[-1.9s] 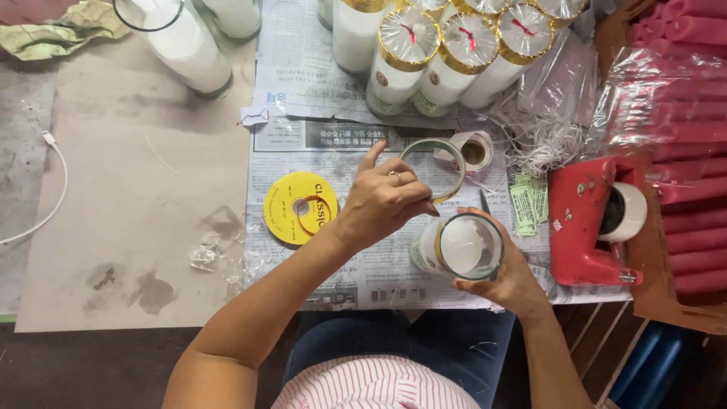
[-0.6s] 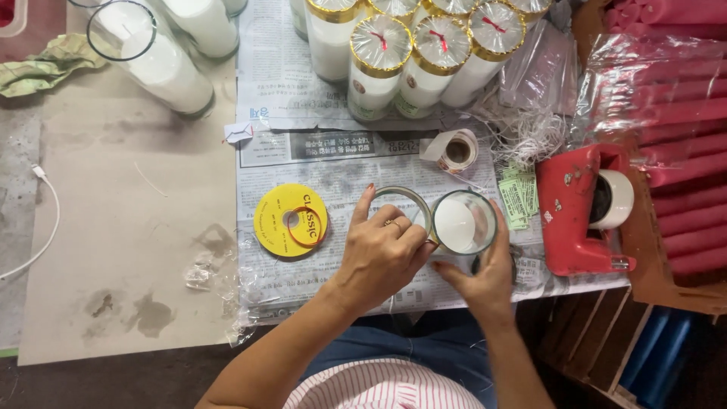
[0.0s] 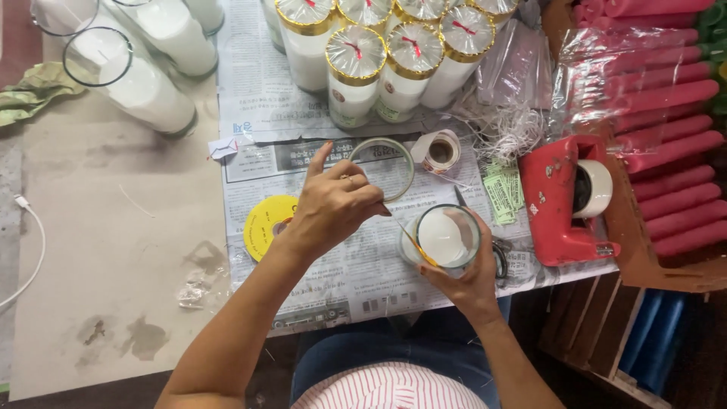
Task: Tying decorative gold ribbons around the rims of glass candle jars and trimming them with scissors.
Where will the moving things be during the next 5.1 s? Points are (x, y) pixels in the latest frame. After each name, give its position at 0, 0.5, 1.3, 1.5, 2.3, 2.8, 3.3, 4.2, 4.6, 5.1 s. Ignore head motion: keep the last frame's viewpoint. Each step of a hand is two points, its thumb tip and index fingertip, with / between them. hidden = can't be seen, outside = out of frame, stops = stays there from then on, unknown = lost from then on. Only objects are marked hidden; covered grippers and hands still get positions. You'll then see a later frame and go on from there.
roll of gold ribbon tape: (381, 170) (399, 181) (383, 227) (385, 229) (398, 166) (385, 190) (374, 215) (382, 164) (401, 171) (380, 198)
left hand: (391, 206)/(375, 202) (409, 217)/(395, 208) (423, 248)/(405, 255) (424, 247)/(406, 255) (410, 199)/(397, 196) (410, 226)/(396, 223) (414, 243)/(396, 245) (395, 201)/(380, 193) (410, 205)/(398, 198) (406, 231)/(391, 227)
right hand: (415, 266)/(466, 210) (428, 277)/(445, 200) (442, 261)/(456, 195) (417, 256)/(472, 199) (424, 268)/(454, 202) (447, 265)/(436, 195) (424, 266)/(461, 196) (416, 269)/(454, 203) (425, 275)/(446, 202) (453, 262)/(436, 189)

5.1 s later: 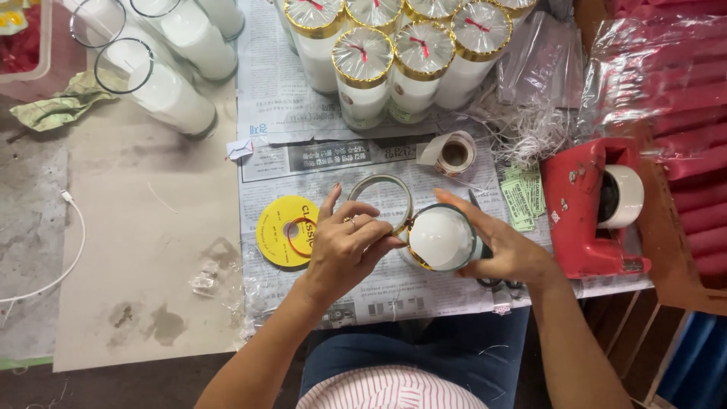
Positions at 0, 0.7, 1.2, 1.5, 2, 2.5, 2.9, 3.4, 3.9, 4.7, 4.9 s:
roll of gold ribbon tape: (379, 204) (372, 224) (371, 160) (395, 167) (403, 176) (403, 182) (409, 174) (414, 172) (347, 166) (350, 173) (350, 173)
black-handled scissors: (487, 247) (487, 247) (487, 247) (487, 247) (487, 247) (488, 251) (506, 231) (427, 219) (489, 242) (482, 247) (482, 247)
left hand: (404, 239)/(389, 234) (405, 252)/(388, 256) (381, 197)/(368, 196) (404, 197)/(396, 196) (415, 201)/(405, 204) (407, 206)/(396, 211) (394, 206)/(392, 212) (398, 203)/(392, 214) (352, 205)/(367, 180) (453, 265)/(419, 192) (452, 269)/(407, 185)
right hand: (455, 272)/(439, 196) (406, 262)/(469, 213) (410, 271)/(461, 216) (414, 276)/(457, 214) (514, 281)/(519, 262) (507, 275)/(511, 255) (577, 267)/(549, 214) (472, 226)/(481, 213) (493, 255)/(490, 237) (646, 257)/(649, 247) (630, 240)/(626, 242)

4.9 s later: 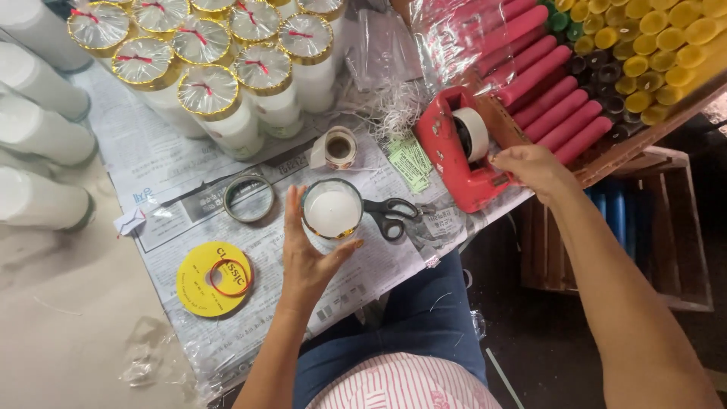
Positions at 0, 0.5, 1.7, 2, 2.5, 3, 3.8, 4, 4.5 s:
strip of clear tape: (488, 159) (517, 199) (437, 244) (419, 257) (344, 246) (331, 243) (336, 229) (338, 227) (328, 231)
left hand: (359, 241)/(287, 185) (324, 260)/(256, 215) (432, 249)/(428, 249) (410, 255)/(410, 255) (314, 247)/(310, 247) (301, 241)/(298, 240) (306, 226)/(299, 222) (304, 221)/(297, 220) (313, 237)/(314, 234)
right hand: (493, 160)/(493, 163) (525, 202)/(521, 199) (493, 237)/(446, 228) (444, 252)/(432, 249) (372, 244)/(376, 240) (359, 240)/(362, 238) (364, 225)/(373, 210) (372, 217)/(376, 208) (344, 242)/(341, 234)

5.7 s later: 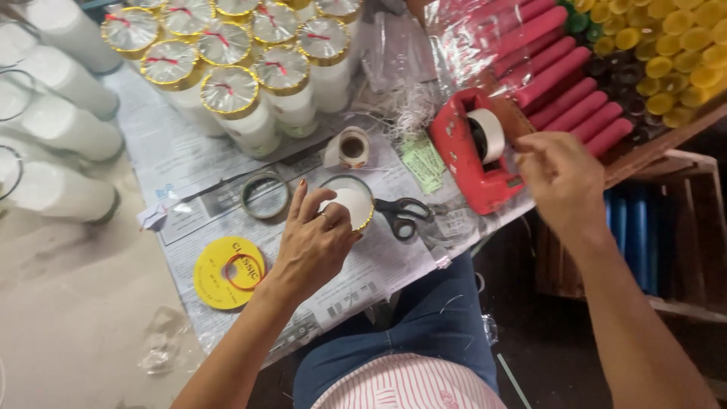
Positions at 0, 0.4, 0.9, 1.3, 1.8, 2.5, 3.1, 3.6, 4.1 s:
strip of clear tape: hidden (499, 157) (520, 201) (495, 234) (387, 245) (366, 259) (347, 244) (341, 240) (342, 230)
left hand: (359, 230)/(343, 228) (370, 215)/(357, 220) (368, 217)/(356, 227) (357, 244)/(293, 197) (367, 236)/(300, 195) (342, 266)/(341, 270) (320, 246)/(318, 245) (318, 240)/(313, 237) (321, 229)/(316, 226)
right hand: (528, 154)/(521, 142) (504, 162)/(504, 166) (524, 202)/(525, 206) (507, 229)/(503, 227) (396, 246)/(388, 259) (406, 235)/(384, 232) (369, 240)/(373, 236) (363, 238)/(365, 237) (366, 225)/(375, 215)

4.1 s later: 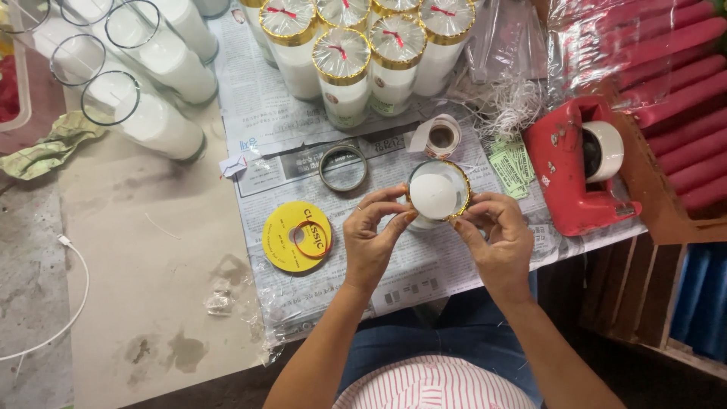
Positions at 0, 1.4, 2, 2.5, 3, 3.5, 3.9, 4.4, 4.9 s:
strip of clear tape: hidden hidden (610, 180) (632, 240) (569, 262) (483, 252) (435, 252) (450, 258) (446, 256)
left hand: (416, 213)/(411, 208) (436, 212)/(426, 218) (454, 231)/(435, 204) (391, 227)/(394, 218) (426, 238)/(399, 168) (449, 243)/(389, 175) (449, 290)/(416, 247) (435, 266)/(434, 269) (429, 258)/(427, 261)
right hand: (459, 218)/(471, 211) (449, 215)/(443, 209) (614, 185)/(611, 190) (640, 244)/(638, 244) (586, 266)/(577, 258) (488, 259)/(483, 256) (442, 250)/(455, 255) (494, 230)/(461, 229) (464, 257)/(462, 253)

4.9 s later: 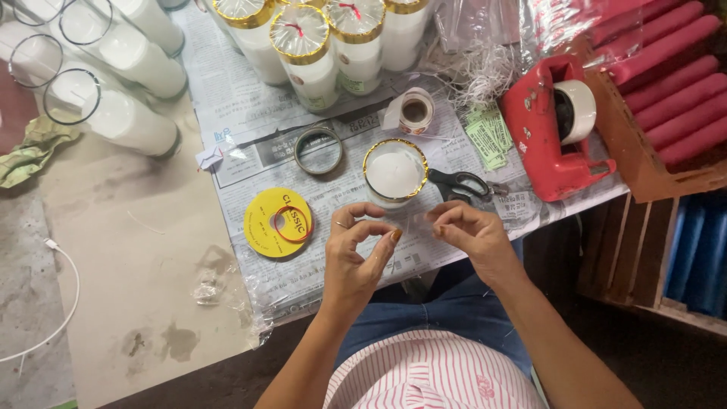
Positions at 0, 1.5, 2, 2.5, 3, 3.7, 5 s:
strip of clear tape: (417, 229) (396, 189) (398, 193) hidden hidden hidden hidden
strip of clear tape: hidden hidden hidden hidden (587, 143) (534, 227) (421, 232)
left hand: (396, 232)/(395, 234) (361, 187)/(358, 184) (392, 188)/(391, 193) (388, 205)/(377, 177) (346, 225)/(341, 211) (383, 221)/(350, 162) (401, 239)/(400, 238)
right hand: (437, 230)/(436, 226) (434, 180)/(439, 176) (402, 193)/(401, 191) (483, 183)/(480, 160) (592, 147)/(594, 154) (547, 220)/(543, 217) (473, 211)/(442, 203)

